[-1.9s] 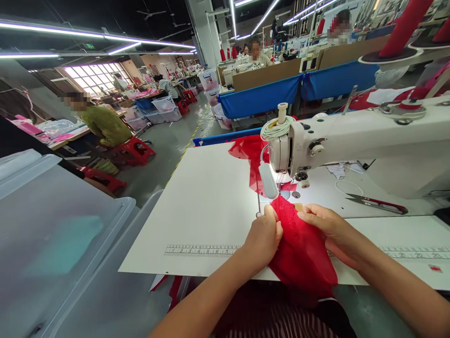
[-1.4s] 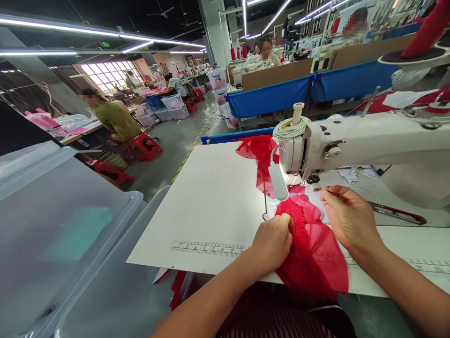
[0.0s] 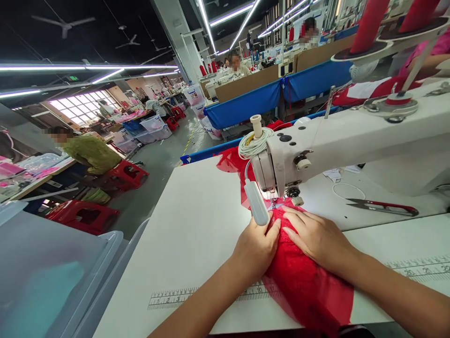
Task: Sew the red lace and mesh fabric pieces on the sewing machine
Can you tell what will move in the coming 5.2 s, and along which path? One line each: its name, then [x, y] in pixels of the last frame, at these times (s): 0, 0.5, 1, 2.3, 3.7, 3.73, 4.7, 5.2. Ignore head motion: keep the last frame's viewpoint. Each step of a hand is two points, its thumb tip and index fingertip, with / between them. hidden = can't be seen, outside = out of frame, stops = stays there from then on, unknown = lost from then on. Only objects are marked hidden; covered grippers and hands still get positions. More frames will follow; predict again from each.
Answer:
red lace and mesh fabric: [301, 263] [302, 262] [305, 262] [308, 263] [304, 255] [304, 255] [303, 252] [303, 247]
left hand: [274, 230]/[278, 223] [264, 221]/[262, 227] [273, 222]/[280, 217] [295, 245]/[275, 222] [295, 258]/[280, 227] [296, 261]/[280, 227] [290, 253]/[277, 219] [289, 255]/[276, 220]
right hand: [289, 225]/[280, 214] [293, 227]/[277, 222] [294, 227]/[279, 223] [294, 223]/[279, 215] [305, 225]/[287, 230] [305, 225]/[288, 231] [299, 218]/[286, 225] [298, 216]/[281, 218]

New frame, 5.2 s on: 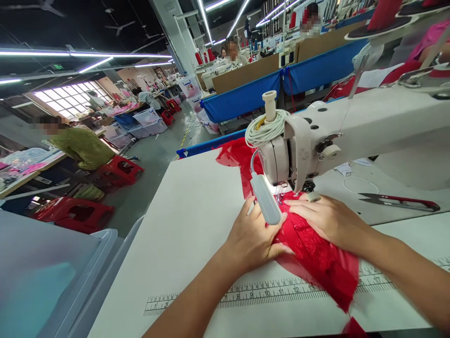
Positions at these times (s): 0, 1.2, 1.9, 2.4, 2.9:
red lace and mesh fabric: [315, 247] [315, 247] [310, 241] [310, 241] [307, 239]
left hand: [301, 257]/[283, 217] [318, 270]/[288, 220] [308, 258]/[284, 226] [312, 260]/[286, 221] [307, 257]/[284, 217]
right hand: [308, 213]/[288, 215] [313, 218]/[310, 230] [306, 217]/[292, 213] [311, 217]/[294, 220] [308, 214]/[295, 218]

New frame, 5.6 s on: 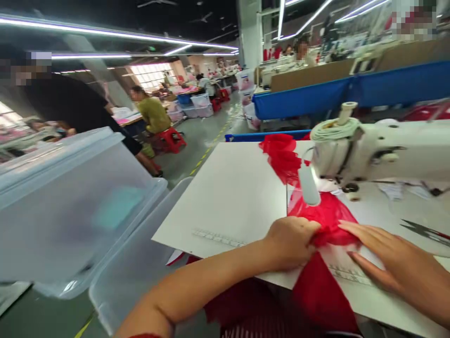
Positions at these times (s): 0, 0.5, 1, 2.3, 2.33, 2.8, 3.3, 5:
red lace and mesh fabric: [325, 218] [325, 216] [326, 218] [329, 207] [331, 207] [338, 205] [339, 204] [329, 223]
left hand: [318, 243]/[317, 240] [320, 232]/[320, 238] [330, 255]/[332, 236] [313, 198]/[307, 202] [314, 198]/[308, 201] [319, 210]/[307, 203] [323, 217]/[307, 208] [307, 212]/[307, 218]
right hand: [356, 251]/[342, 230] [344, 235]/[331, 225] [351, 234]/[334, 232] [344, 213]/[343, 215] [345, 211]/[343, 214] [348, 209]/[345, 207] [353, 205]/[349, 208] [345, 220]/[323, 216]

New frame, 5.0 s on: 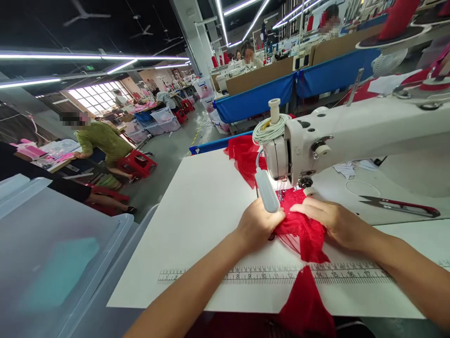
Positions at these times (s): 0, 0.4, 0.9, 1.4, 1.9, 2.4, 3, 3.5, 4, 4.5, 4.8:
left hand: [277, 217]/[279, 223] [283, 218]/[288, 217] [278, 220]/[286, 216] [275, 217]/[284, 214] [277, 211]/[282, 212] [309, 260]/[290, 214] [312, 262]/[291, 219] [306, 250]/[290, 213] [305, 251]/[288, 212] [306, 253]/[288, 214] [303, 249]/[288, 214]
right hand: [311, 217]/[291, 218] [302, 213]/[303, 225] [303, 213]/[303, 224] [305, 210]/[303, 222] [308, 209]/[296, 216] [309, 209]/[299, 218] [305, 207]/[304, 219] [305, 205]/[298, 213] [316, 203]/[312, 218] [319, 203]/[310, 215] [309, 206]/[303, 219]

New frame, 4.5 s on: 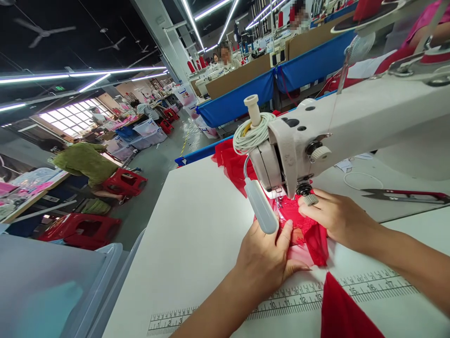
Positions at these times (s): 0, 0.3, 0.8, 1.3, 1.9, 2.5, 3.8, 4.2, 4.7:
left hand: [318, 272]/[290, 223] [313, 267]/[290, 223] [304, 261]/[285, 224] [318, 271]/[291, 224] [312, 266]/[290, 226] [314, 265]/[288, 223] [313, 271]/[293, 228] [312, 270]/[292, 227] [310, 265]/[287, 223]
right hand: [323, 207]/[314, 222] [312, 212]/[307, 227] [323, 212]/[314, 227] [318, 208]/[312, 221] [319, 219]/[317, 232] [322, 225]/[311, 234] [324, 227]/[309, 233] [325, 226]/[303, 229] [324, 222]/[307, 226]

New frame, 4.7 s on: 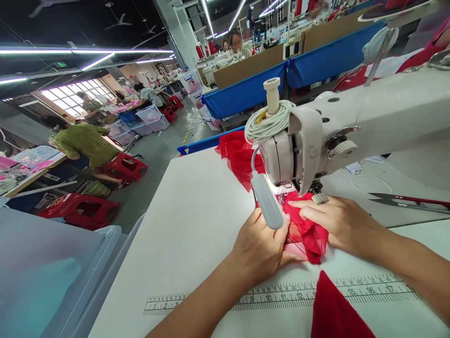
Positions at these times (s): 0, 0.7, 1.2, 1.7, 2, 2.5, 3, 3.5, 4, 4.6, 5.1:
red lace and mesh fabric: [304, 229] [303, 227] [302, 223] [297, 218] [296, 215] [303, 207] [303, 205] [300, 202] [299, 214] [301, 219] [301, 219]
left hand: [310, 263]/[289, 220] [309, 255]/[288, 216] [294, 237]/[280, 217] [272, 237]/[280, 248] [274, 224]/[275, 237] [283, 213]/[280, 222] [289, 211]/[292, 217] [292, 213]/[293, 220] [280, 226]/[281, 239] [303, 257]/[295, 233] [327, 287]/[296, 231]
right hand: [327, 222]/[309, 225] [327, 223]/[309, 222] [329, 217]/[306, 216] [327, 226]/[310, 229] [304, 220]/[307, 223] [306, 206]/[313, 215] [308, 212]/[313, 221] [305, 220]/[316, 237] [328, 224]/[305, 226] [333, 224]/[310, 225] [336, 224]/[315, 226]

